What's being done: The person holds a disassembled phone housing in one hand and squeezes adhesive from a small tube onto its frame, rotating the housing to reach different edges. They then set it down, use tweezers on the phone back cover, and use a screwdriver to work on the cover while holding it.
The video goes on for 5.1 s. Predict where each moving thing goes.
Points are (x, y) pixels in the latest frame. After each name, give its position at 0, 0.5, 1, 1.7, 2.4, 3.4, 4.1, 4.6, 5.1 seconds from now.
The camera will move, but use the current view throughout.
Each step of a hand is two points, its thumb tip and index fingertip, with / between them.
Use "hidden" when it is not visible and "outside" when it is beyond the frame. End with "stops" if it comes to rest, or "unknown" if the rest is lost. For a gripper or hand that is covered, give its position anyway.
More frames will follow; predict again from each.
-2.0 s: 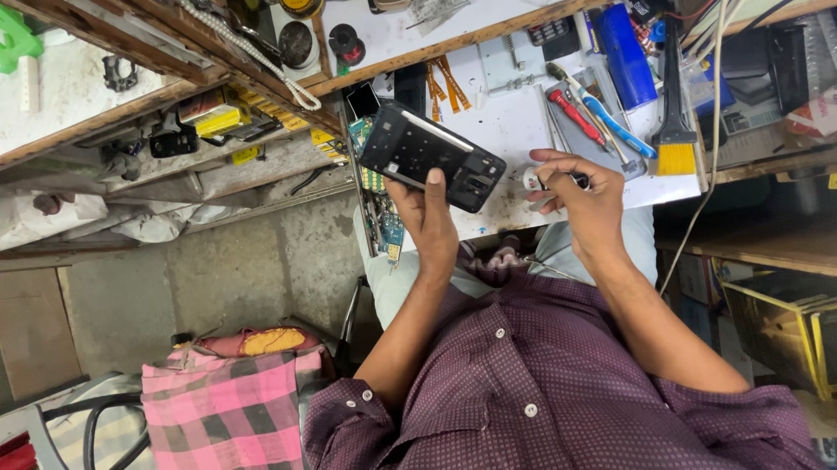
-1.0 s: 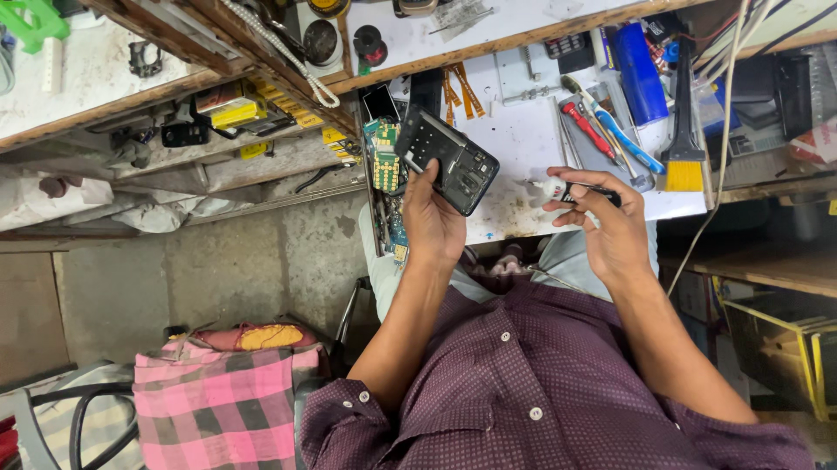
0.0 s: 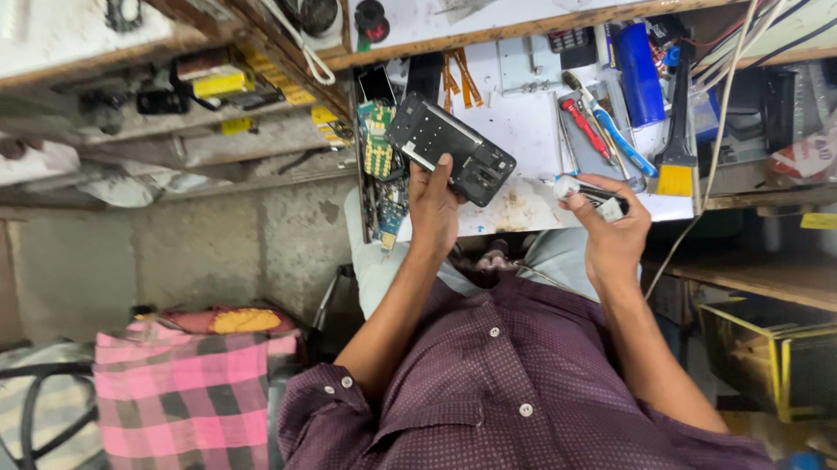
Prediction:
black and white adhesive tube: (588, 196) (568, 196) (561, 192) (563, 189) (561, 193) (549, 202) stops
right hand: (573, 194)/(583, 175) (552, 196)/(564, 179) (547, 192)/(555, 175) (553, 189)/(557, 170) (549, 191)/(553, 173) (545, 201)/(543, 184) (543, 208)/(537, 188) stops

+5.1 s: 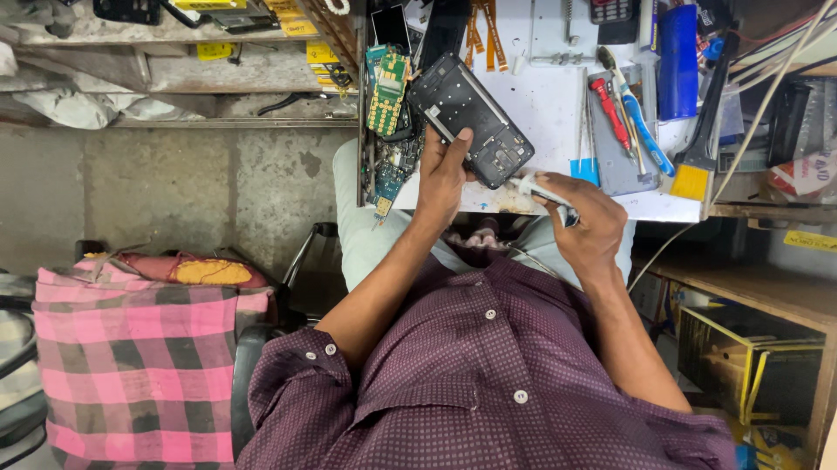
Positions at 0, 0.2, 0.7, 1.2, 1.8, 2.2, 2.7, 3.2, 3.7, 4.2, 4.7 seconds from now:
black phone housing: (471, 120) (473, 120) (473, 120) (473, 120) (525, 188) (517, 182) (522, 140) (493, 138) (486, 173) stops
black and white adhesive tube: (548, 197) (549, 199) (545, 200) (631, 170) (593, 142) (590, 152) (608, 148) (565, 192) (602, 178) (589, 183) (583, 181)
left hand: (466, 130)/(461, 107) (467, 132)/(460, 108) (467, 131)/(462, 107) (468, 132)/(462, 107) (518, 203)/(526, 172) (500, 184)/(503, 157) (434, 84)/(482, 121) (496, 134)/(487, 112) (499, 168)/(509, 144) stops
right hand: (543, 201)/(541, 180) (545, 201)/(543, 180) (542, 207)/(538, 184) (614, 166)/(625, 154) (584, 144)/(573, 128) (581, 150)/(572, 135) (601, 147)/(598, 125) (562, 189)/(557, 176) (585, 178)/(597, 160) (569, 181)/(582, 163) (568, 180)/(579, 160)

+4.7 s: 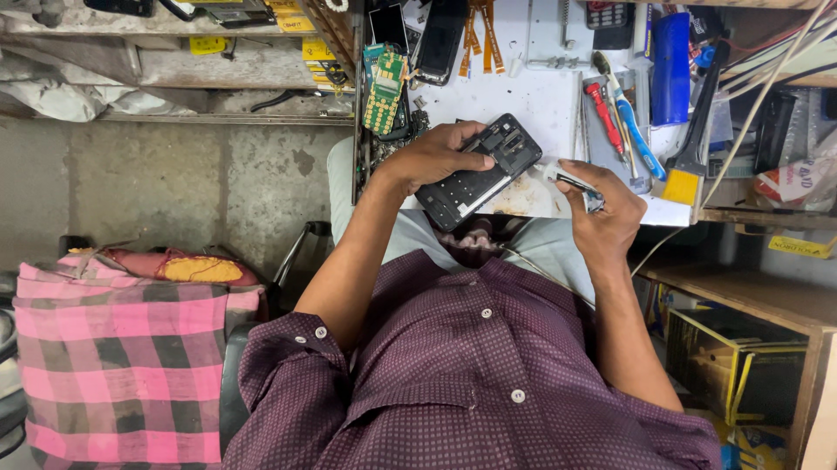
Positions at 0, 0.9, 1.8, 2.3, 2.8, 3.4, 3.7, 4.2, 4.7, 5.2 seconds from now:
black and white adhesive tube: (573, 183) (565, 187) (560, 190) (555, 193) (555, 191) (579, 177) (578, 179) (581, 177) (574, 182) (569, 180)
right hand: (559, 182)/(569, 162) (553, 188)/(559, 168) (552, 189)/(554, 170) (547, 192)/(551, 174) (544, 195)/(548, 176) (567, 177)/(573, 161) (569, 179)/(574, 160) (569, 178)/(576, 159) (563, 185)/(564, 165) (556, 182)/(567, 163)

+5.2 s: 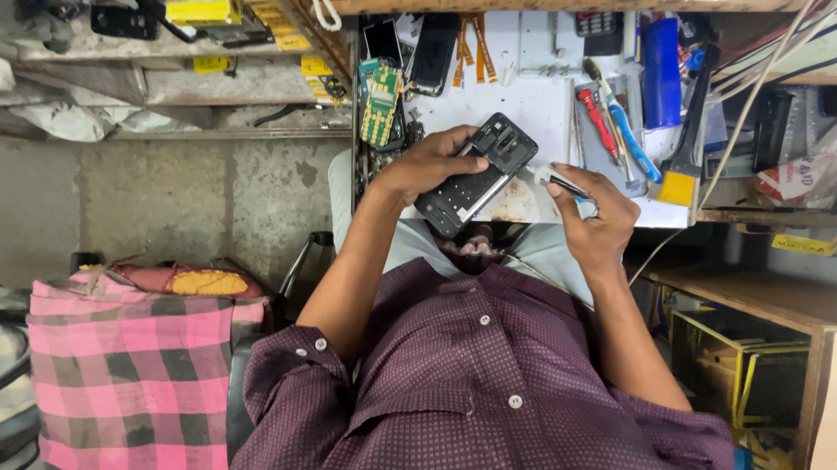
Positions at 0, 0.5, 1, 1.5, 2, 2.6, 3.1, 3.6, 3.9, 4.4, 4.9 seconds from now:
black phone housing: (476, 175) (490, 176) (492, 175) (495, 181) (494, 193) (493, 201) (487, 173) (489, 169) (492, 169) (495, 172) (492, 188)
black and white adhesive tube: (565, 184) (585, 178) (584, 181) (589, 181) (583, 199) (582, 203) (625, 194) (577, 203) (572, 204) (577, 196) (559, 226)
left hand: (485, 166)/(495, 145) (493, 170)/(496, 136) (493, 169)/(498, 135) (498, 173)/(503, 139) (495, 176)/(509, 156) (493, 182)/(509, 166) (488, 158)/(488, 135) (488, 161)/(488, 127) (491, 161)/(488, 124) (495, 166)/(490, 126) (492, 175)/(500, 148)
right hand: (552, 186)/(562, 167) (578, 174)/(578, 168) (579, 175)/(577, 167) (583, 175)/(583, 166) (579, 193)/(580, 179) (585, 205)/(572, 193) (602, 195)/(616, 170) (563, 203)/(566, 189) (559, 205)/(560, 190) (563, 195)/(566, 183) (567, 226)/(552, 211)

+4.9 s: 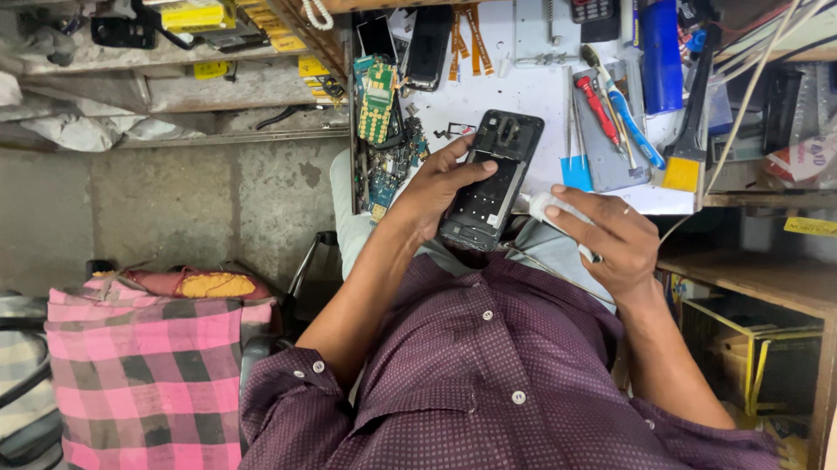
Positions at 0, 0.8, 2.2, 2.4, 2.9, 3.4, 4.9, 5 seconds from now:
black and white adhesive tube: (560, 218) (581, 210) (572, 216) (587, 205) (583, 195) (580, 201) (588, 194) (588, 194)
left hand: (491, 168)/(498, 141) (494, 172)/(507, 143) (496, 173)/(501, 136) (490, 166)/(492, 131) (498, 166)/(495, 122) (499, 170)/(500, 131) stops
right hand: (569, 218)/(552, 203) (566, 215)/(564, 196) (562, 229)/(563, 206) (572, 215)/(575, 192) (576, 200)/(570, 185) (572, 203)/(570, 184) (579, 196)/(576, 181) (581, 196)/(578, 181)

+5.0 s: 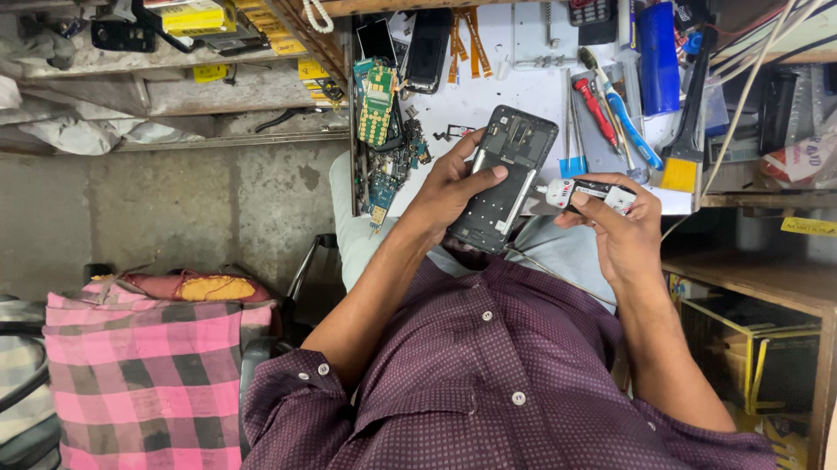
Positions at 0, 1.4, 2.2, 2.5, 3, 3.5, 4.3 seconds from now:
black phone housing: (504, 180) (492, 161) (490, 158) (488, 155) (488, 157) (488, 156) (480, 140)
black and white adhesive tube: (588, 196) (567, 215) (561, 232) (561, 227) (564, 226) (564, 227) (594, 210)
left hand: (505, 174)/(506, 134) (491, 152)/(485, 116) (489, 148)/(482, 112) (486, 148)/(477, 111) (486, 151)/(478, 114) (486, 151)/(477, 117) (473, 143)/(478, 134)
right hand: (581, 198)/(579, 182) (557, 214)/(560, 194) (554, 230)/(553, 209) (553, 227)/(552, 207) (554, 223)/(555, 204) (558, 225)/(558, 206) (579, 209)/(592, 191)

